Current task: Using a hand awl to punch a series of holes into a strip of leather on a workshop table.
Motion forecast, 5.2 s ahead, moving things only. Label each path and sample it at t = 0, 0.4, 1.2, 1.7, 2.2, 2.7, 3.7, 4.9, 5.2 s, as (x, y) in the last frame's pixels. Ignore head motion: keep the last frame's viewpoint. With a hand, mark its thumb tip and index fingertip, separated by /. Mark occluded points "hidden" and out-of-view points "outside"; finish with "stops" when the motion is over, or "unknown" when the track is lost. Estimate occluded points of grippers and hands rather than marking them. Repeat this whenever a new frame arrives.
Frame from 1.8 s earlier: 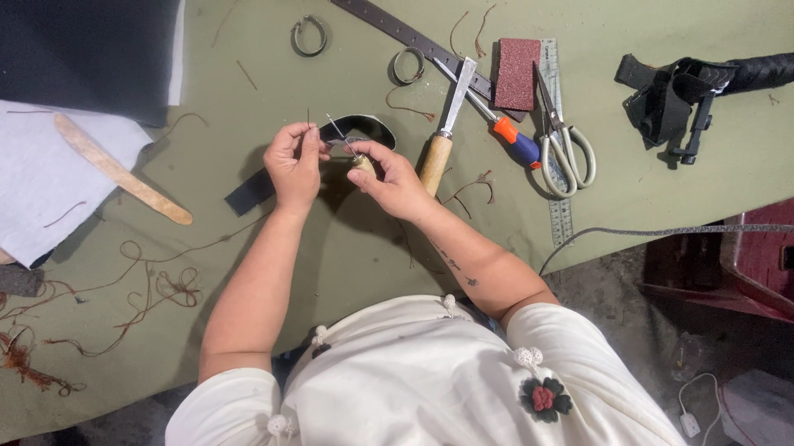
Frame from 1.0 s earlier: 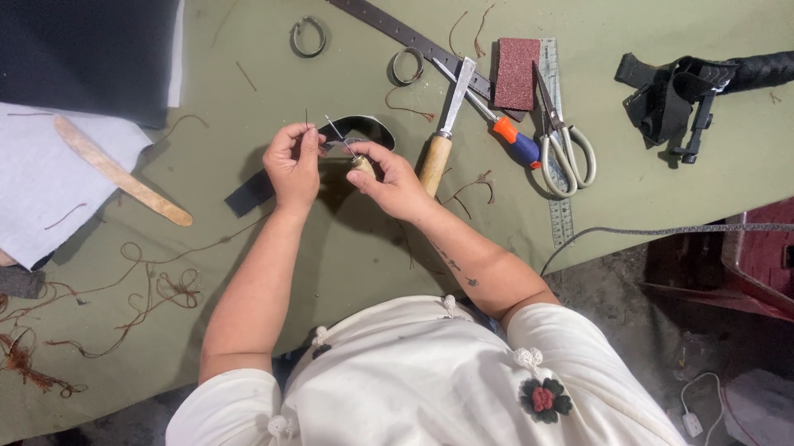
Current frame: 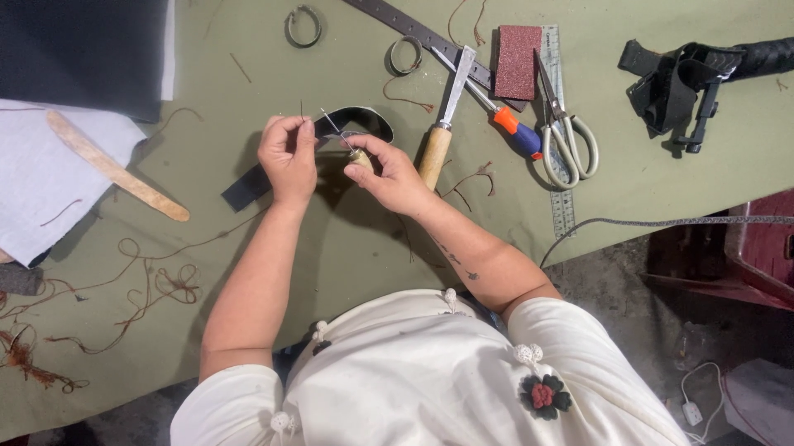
brown thread: (301, 110) (300, 111) (296, 110) (290, 117) (322, 127) (332, 133) (334, 140) (337, 138) (341, 138)
left hand: (308, 121)/(310, 123) (308, 119)/(309, 121) (316, 119)/(316, 116) (306, 127)/(309, 126) (315, 130)/(315, 128) (328, 137)/(329, 137) (328, 144)/(325, 128) (329, 141)/(328, 140) (328, 142)/(328, 141)
right hand: (348, 167)/(343, 145) (347, 169)/(342, 147) (347, 164)/(341, 146) (348, 163)/(341, 146) (348, 164)/(344, 140) (343, 168)/(335, 133) (345, 166)/(342, 140) (348, 164)/(339, 132) (352, 166)/(346, 125)

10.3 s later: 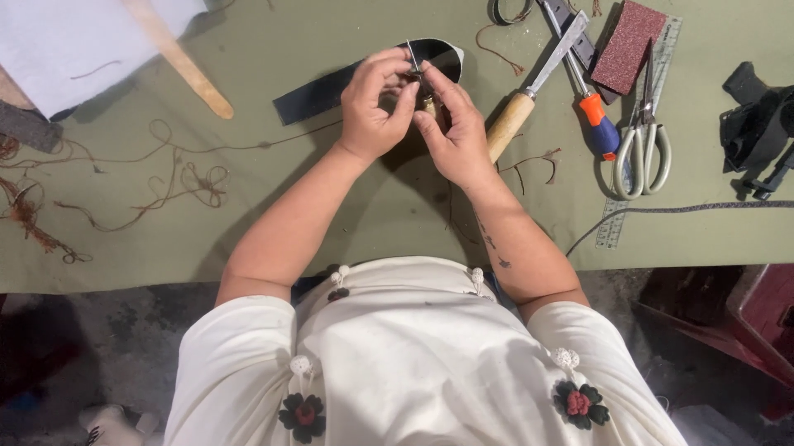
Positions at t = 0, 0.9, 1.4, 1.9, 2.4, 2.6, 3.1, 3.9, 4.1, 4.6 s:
black leather strip: (429, 48) (428, 48) (427, 47) (429, 47) (427, 48) (429, 50) (411, 46) stops
left hand: (412, 83)/(410, 67) (409, 74)/(412, 65) (407, 76)/(408, 79) (411, 78)/(413, 79) (405, 76)/(409, 77) (405, 75)/(411, 74) (408, 77)/(413, 79) (412, 78)/(412, 84) (410, 77)/(410, 84) (409, 72)/(413, 72)
right hand: (417, 113)/(426, 67) (415, 116)/(427, 68) (416, 115)/(428, 80) (419, 116)/(426, 67) (414, 119)/(424, 68) (411, 110)/(423, 77) (423, 78)/(424, 76) (439, 69)/(436, 73) (435, 78)/(434, 86) (433, 84)/(432, 92)

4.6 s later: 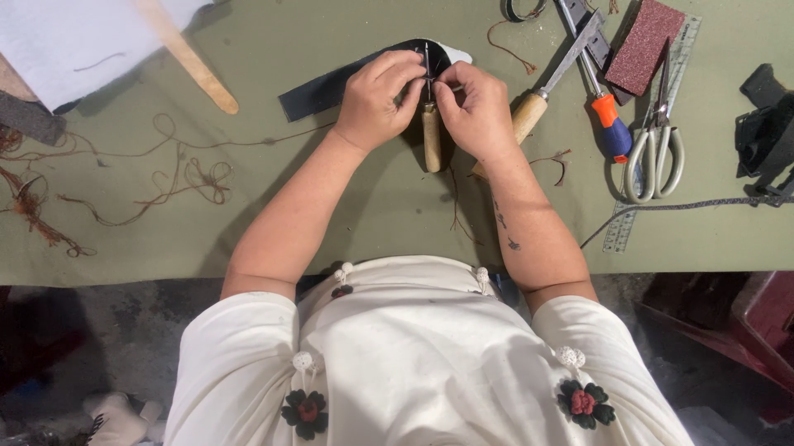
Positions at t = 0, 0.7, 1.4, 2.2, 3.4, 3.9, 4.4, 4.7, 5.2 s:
wooden-handled awl: (429, 111) (414, 95) (412, 99) (428, 123) (394, 113) (411, 112) (414, 112) (410, 113) (404, 115)
brown thread: (431, 76) (418, 65) (416, 69) (440, 74) hidden hidden hidden hidden hidden
left hand: (417, 72)/(421, 72) (398, 59)/(404, 61) (399, 63)/(399, 69) (430, 87)/(428, 94) (375, 46)/(380, 55) (381, 49)/(384, 59) (391, 48)/(392, 54) (387, 45)/(388, 57) (372, 37)/(377, 44)
right hand: (441, 84)/(440, 92) (407, 110)/(427, 85) (413, 114)/(432, 79) (448, 78)/(448, 83) (386, 126)/(386, 86) (403, 123)/(395, 77) (408, 120)/(402, 76) (404, 124)/(400, 78) (399, 132)/(399, 80)

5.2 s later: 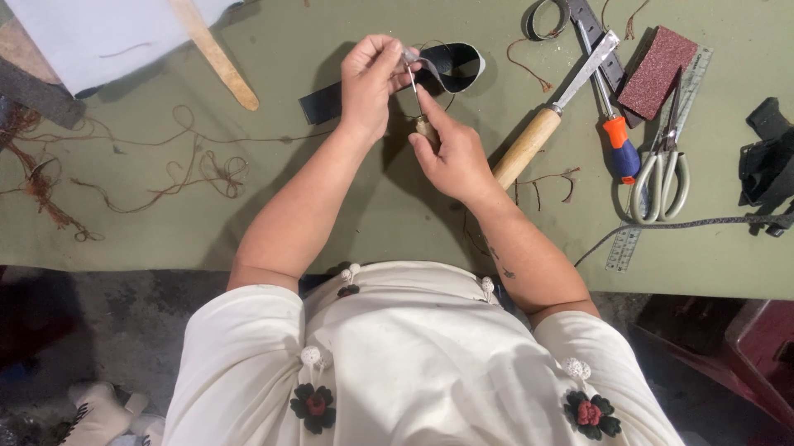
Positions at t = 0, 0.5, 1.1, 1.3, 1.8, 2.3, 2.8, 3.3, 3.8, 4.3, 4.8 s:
wooden-handled awl: (423, 123) (426, 122) (431, 117) (436, 112) (539, 108) (603, 138) (464, 97) (466, 97) (474, 96) (465, 101) (463, 111)
left hand: (398, 44)/(402, 52) (401, 44)/(402, 54) (413, 53)/(412, 65) (418, 57)/(415, 69) (387, 40)/(388, 49) (382, 35)/(381, 43) (409, 63)/(413, 64) (429, 84)/(430, 79) (417, 74)/(421, 63) (423, 82)/(427, 82) (405, 64)/(410, 63)
right hand: (416, 138)/(421, 88) (420, 135)/(423, 89) (424, 130)/(430, 83) (429, 124)/(440, 76) (540, 101)/(594, 45) (598, 113)/(641, 68) (421, 108)/(450, 82) (437, 98)/(448, 89) (444, 96)/(457, 83) (424, 106)/(447, 85) (430, 116)/(441, 102)

